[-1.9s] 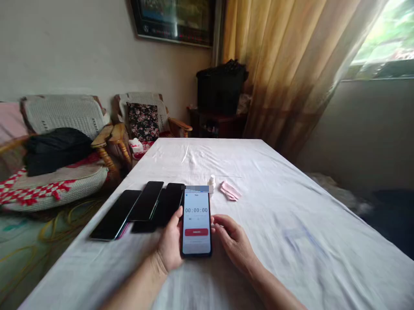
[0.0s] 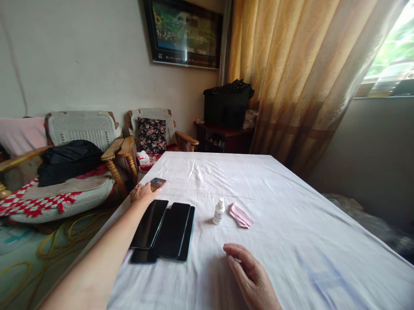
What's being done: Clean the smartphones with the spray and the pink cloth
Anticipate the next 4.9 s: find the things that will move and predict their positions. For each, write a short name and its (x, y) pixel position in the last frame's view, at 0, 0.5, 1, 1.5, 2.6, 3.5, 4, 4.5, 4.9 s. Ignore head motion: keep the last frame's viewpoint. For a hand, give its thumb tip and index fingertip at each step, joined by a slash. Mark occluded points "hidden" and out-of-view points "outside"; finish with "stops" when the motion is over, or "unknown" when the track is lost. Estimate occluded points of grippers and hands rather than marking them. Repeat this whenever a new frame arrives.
smartphone with lit timer screen: (155, 185) (151, 189) (146, 194) stops
small white spray bottle: (219, 212) (219, 212) (219, 212) (219, 212) (236, 235) (263, 233) (264, 233) (265, 236) (254, 243)
pink cleaning cloth: (241, 216) (241, 216) (241, 216) (241, 216) (241, 216) (241, 216) (246, 220) (238, 231) (241, 280)
black smartphone: (173, 230) (173, 230) (173, 230) (174, 234) (192, 255) (198, 249) (201, 237) stops
left hand: (160, 189)/(150, 186) (151, 195)/(147, 190) (175, 233)/(176, 217) (186, 260)/(183, 236) (199, 283)/(185, 235) (205, 272)/(193, 233) (228, 210)/(238, 207) (228, 219)/(223, 221) (216, 247)/(213, 246)
right hand: (229, 257)/(223, 252) (228, 256)/(223, 251) (230, 250)/(226, 239) (219, 219)/(226, 202) (237, 235)/(241, 208) (262, 231)/(268, 209) (258, 230)/(266, 209) (257, 232)/(265, 211) (249, 240)/(253, 214)

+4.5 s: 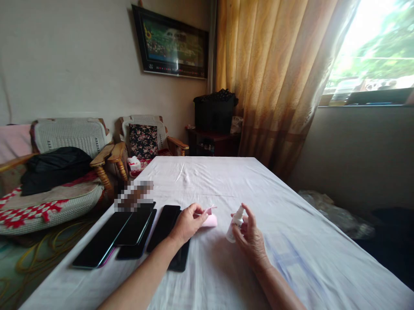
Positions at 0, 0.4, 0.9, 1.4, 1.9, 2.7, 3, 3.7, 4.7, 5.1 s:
small white spray bottle: (235, 225) (226, 230) (220, 233) (213, 245) (223, 253) (214, 238) (212, 241) (214, 238) stops
pink cleaning cloth: (209, 220) (197, 255) (188, 255) (181, 251) (181, 252) (181, 253) (183, 256) (183, 256) (186, 259) (187, 260)
left hand: (208, 213)/(204, 216) (194, 236)/(192, 238) (182, 227)/(181, 225) (186, 230)/(185, 232) (188, 233)/(186, 233) (191, 230)/(192, 228) (195, 232)/(196, 230) stops
right hand: (234, 224)/(241, 205) (225, 231)/(230, 208) (220, 230)/(226, 206) (216, 241)/(216, 213) (225, 239)/(211, 219) (212, 241)/(211, 225) (213, 242)/(209, 230) (215, 240)/(210, 229) stops

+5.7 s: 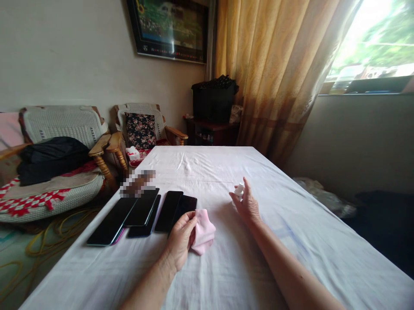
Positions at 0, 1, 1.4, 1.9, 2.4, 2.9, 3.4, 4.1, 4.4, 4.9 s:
pink cleaning cloth: (203, 231) (221, 225) (229, 220) (235, 218) (242, 216) (220, 217) (215, 219) (220, 225) (219, 226) (230, 218)
black smartphone: (186, 208) (186, 208) (189, 220) (208, 236) (208, 239) (207, 235) (202, 235) (201, 236) (202, 237) (205, 225)
left hand: (200, 216)/(198, 215) (185, 223)/(171, 207) (195, 239)/(178, 211) (198, 261)/(201, 227) (198, 257)/(195, 228) (196, 253)/(193, 220) (198, 254)/(195, 222) (197, 253)/(194, 219) (197, 253)/(194, 218) (196, 258)/(194, 220)
right hand: (231, 193)/(242, 178) (231, 219)/(229, 222) (237, 215)/(234, 211) (243, 212)/(241, 209) (251, 209)/(247, 202) (230, 223)/(220, 214) (221, 225)/(214, 219) (225, 233)/(214, 226) (225, 234)/(213, 226) (231, 219)/(228, 219)

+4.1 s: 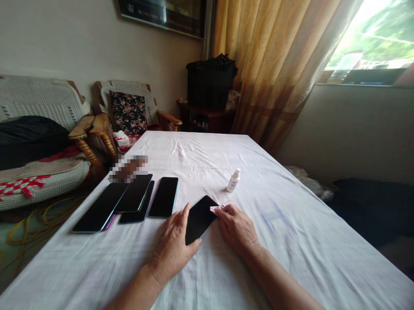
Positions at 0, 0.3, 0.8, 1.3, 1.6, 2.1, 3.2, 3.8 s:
pink cleaning cloth: (215, 209) (214, 210) (225, 202) (205, 216) (216, 207) (217, 206) (213, 203) (210, 194)
left hand: (192, 236)/(190, 203) (193, 235)/(190, 203) (191, 239)/(190, 205) (191, 238)/(191, 204) (189, 244)/(188, 213) (192, 243)/(185, 217) (200, 212)/(200, 211) (191, 214)/(192, 213)
right hand: (220, 217)/(209, 210) (220, 217)/(209, 210) (227, 203)/(223, 203) (215, 223)/(203, 216) (223, 213)/(214, 207) (223, 210)/(215, 207) (218, 210)/(211, 205) (217, 200)/(208, 194)

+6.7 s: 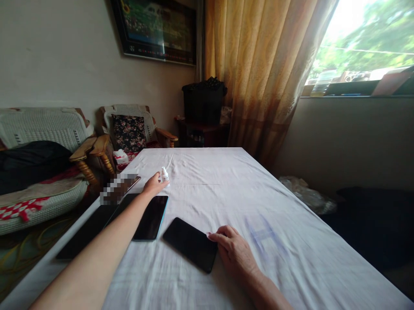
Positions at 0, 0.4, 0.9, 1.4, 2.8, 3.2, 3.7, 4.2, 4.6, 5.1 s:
pink cleaning cloth: (210, 236) (208, 244) (213, 240) (215, 227) (204, 253) (227, 245) (230, 244) (232, 239) (220, 227) (214, 232)
black smartphone: (190, 244) (194, 246) (190, 243) (194, 252) (199, 255) (201, 257) (201, 257) (201, 257) (199, 257) (197, 257)
left hand: (168, 181)/(164, 176) (181, 262)/(187, 224) (170, 250)/(179, 219) (180, 288)/(185, 241) (185, 287)/(187, 253) stops
right hand: (220, 240)/(207, 236) (217, 251)/(204, 244) (222, 248)/(210, 238) (217, 234)/(211, 230) (206, 276)/(199, 252) (227, 266)/(223, 243) (228, 266)/(226, 244) (227, 254)/(226, 237) (214, 240)/(216, 224) (209, 251)/(207, 234)

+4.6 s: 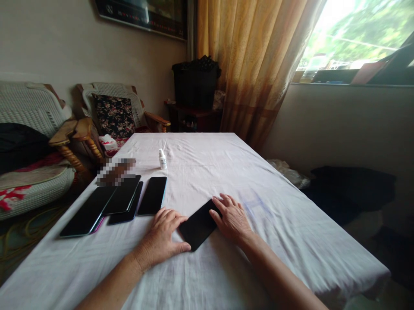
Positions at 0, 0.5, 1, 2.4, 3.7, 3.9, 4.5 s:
pink cleaning cloth: (217, 200) (212, 204) (215, 205) (199, 190) (201, 194) (188, 203) (190, 203)
black smartphone: (200, 224) (198, 225) (199, 224) (188, 211) stops
left hand: (189, 247)/(189, 222) (187, 248)/(189, 221) (187, 247)/(189, 221) (180, 232)/(179, 203) stops
right hand: (212, 211)/(213, 198) (208, 219)/(205, 206) (214, 217)/(212, 204) (203, 197)/(194, 190) (208, 201)/(197, 193) (198, 210)/(184, 202) (197, 210)/(186, 202)

